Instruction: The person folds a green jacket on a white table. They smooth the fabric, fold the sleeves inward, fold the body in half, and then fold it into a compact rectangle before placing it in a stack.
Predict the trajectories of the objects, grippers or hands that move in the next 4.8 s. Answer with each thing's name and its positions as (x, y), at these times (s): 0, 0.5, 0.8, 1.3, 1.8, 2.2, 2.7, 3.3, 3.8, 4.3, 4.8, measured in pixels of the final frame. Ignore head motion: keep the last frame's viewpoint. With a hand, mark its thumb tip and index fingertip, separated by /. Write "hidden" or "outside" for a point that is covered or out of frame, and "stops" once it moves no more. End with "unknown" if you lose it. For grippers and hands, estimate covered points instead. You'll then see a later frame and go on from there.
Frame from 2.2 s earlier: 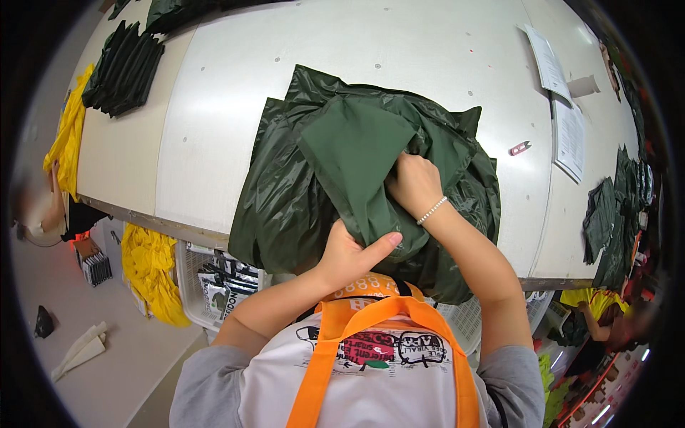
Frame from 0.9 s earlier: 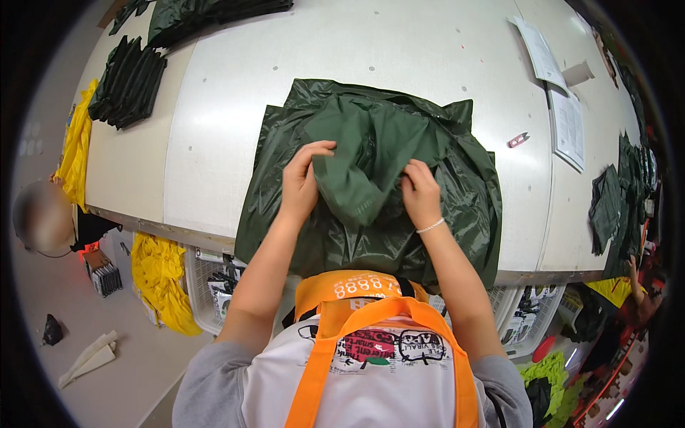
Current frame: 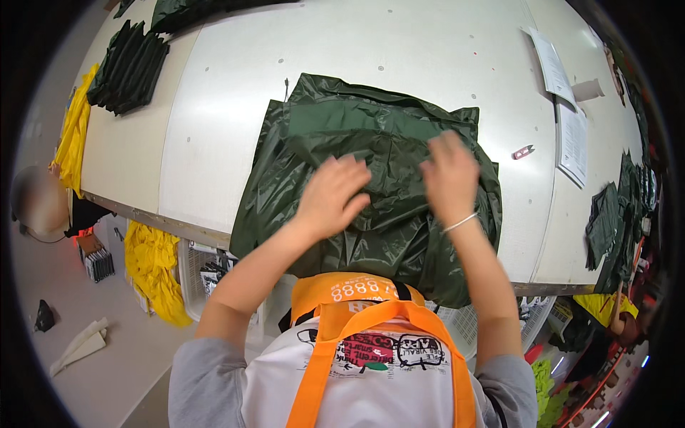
pink thread snips: (522, 152) (527, 153) (527, 151) (379, 134) (363, 141) (381, 142) (402, 97) (395, 105) (387, 104) (398, 106) (361, 89)
left hand: (365, 193)/(369, 164) (352, 144)/(348, 127) (353, 157)/(347, 152) (348, 161)/(344, 157) (348, 161)/(342, 157) (346, 169)/(343, 167) (375, 126)/(371, 116) (378, 110)/(375, 109) (379, 109)/(376, 108) (369, 102)/(368, 103) (331, 88)/(329, 85)
right hand: (416, 173)/(423, 149) (523, 151)/(535, 157) (525, 157)/(533, 158) (388, 149)/(385, 145) (377, 153)/(378, 149) (374, 163)/(379, 164) (407, 107)/(404, 123) (397, 119)/(405, 117) (391, 118)/(399, 116) (400, 118)/(407, 116) (363, 103)/(373, 99)

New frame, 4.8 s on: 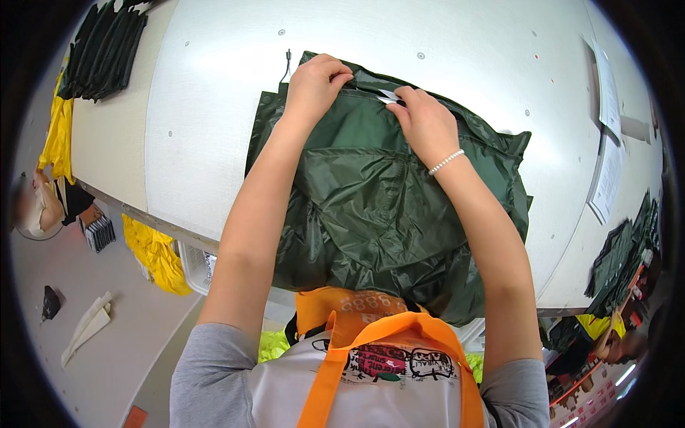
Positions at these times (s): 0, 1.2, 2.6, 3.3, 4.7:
dark green hooded rain jacket: (385, 193) (389, 195) (425, 207) (411, 212) (393, 209)
pink thread snips: (393, 98) (546, 162) (530, 164) (559, 209) (558, 219)
left hand: (348, 76)/(346, 72) (183, 188)/(181, 193) (506, 151)/(505, 149) (374, 227)/(386, 200) (398, 169)/(401, 157)
right hand: (391, 105)/(403, 100) (536, 153)/(543, 150) (517, 163)/(523, 159) (558, 204)/(566, 206) (412, 179)/(415, 184)

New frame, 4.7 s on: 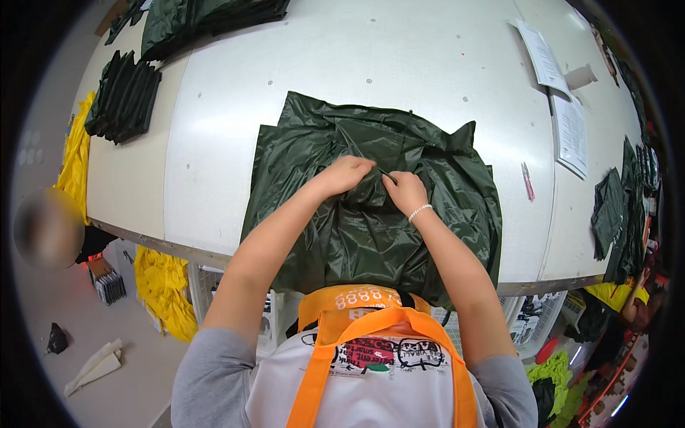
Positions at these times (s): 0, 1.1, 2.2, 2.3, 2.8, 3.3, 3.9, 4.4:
left hand: (368, 169)/(372, 163) (368, 191)/(374, 189) (362, 174)/(366, 165) (363, 161)/(363, 155) (365, 146)/(366, 134) (354, 119)/(351, 107) (339, 111)/(343, 107) (404, 149)/(409, 119)
right hand: (383, 177)/(388, 183) (377, 201)/(376, 184) (375, 177)/(375, 170) (378, 162)/(378, 157) (380, 151)/(382, 143) (379, 144)/(382, 137) (383, 118)/(391, 125) (418, 125)/(420, 114)

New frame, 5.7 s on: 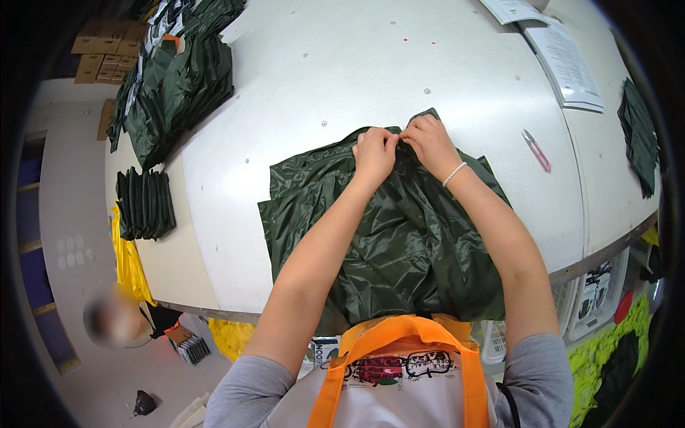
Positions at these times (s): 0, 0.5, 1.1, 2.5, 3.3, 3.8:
dark green hooded rain jacket: (383, 228) (394, 227) (391, 227) (311, 293) (309, 299) (322, 277)
pink thread snips: (536, 151) (536, 151) (538, 139) (228, 263) (230, 276) (273, 242)
left hand: (393, 135)/(387, 138) (306, 164)/(302, 168) (285, 201)/(287, 200) (264, 238)/(258, 234) (272, 245)/(261, 249) (255, 224)/(254, 220)
right hand: (409, 138)/(408, 136) (432, 130)/(430, 129) (542, 145)/(546, 139) (266, 237)/(262, 225) (267, 244)/(274, 236) (297, 224)/(306, 205)

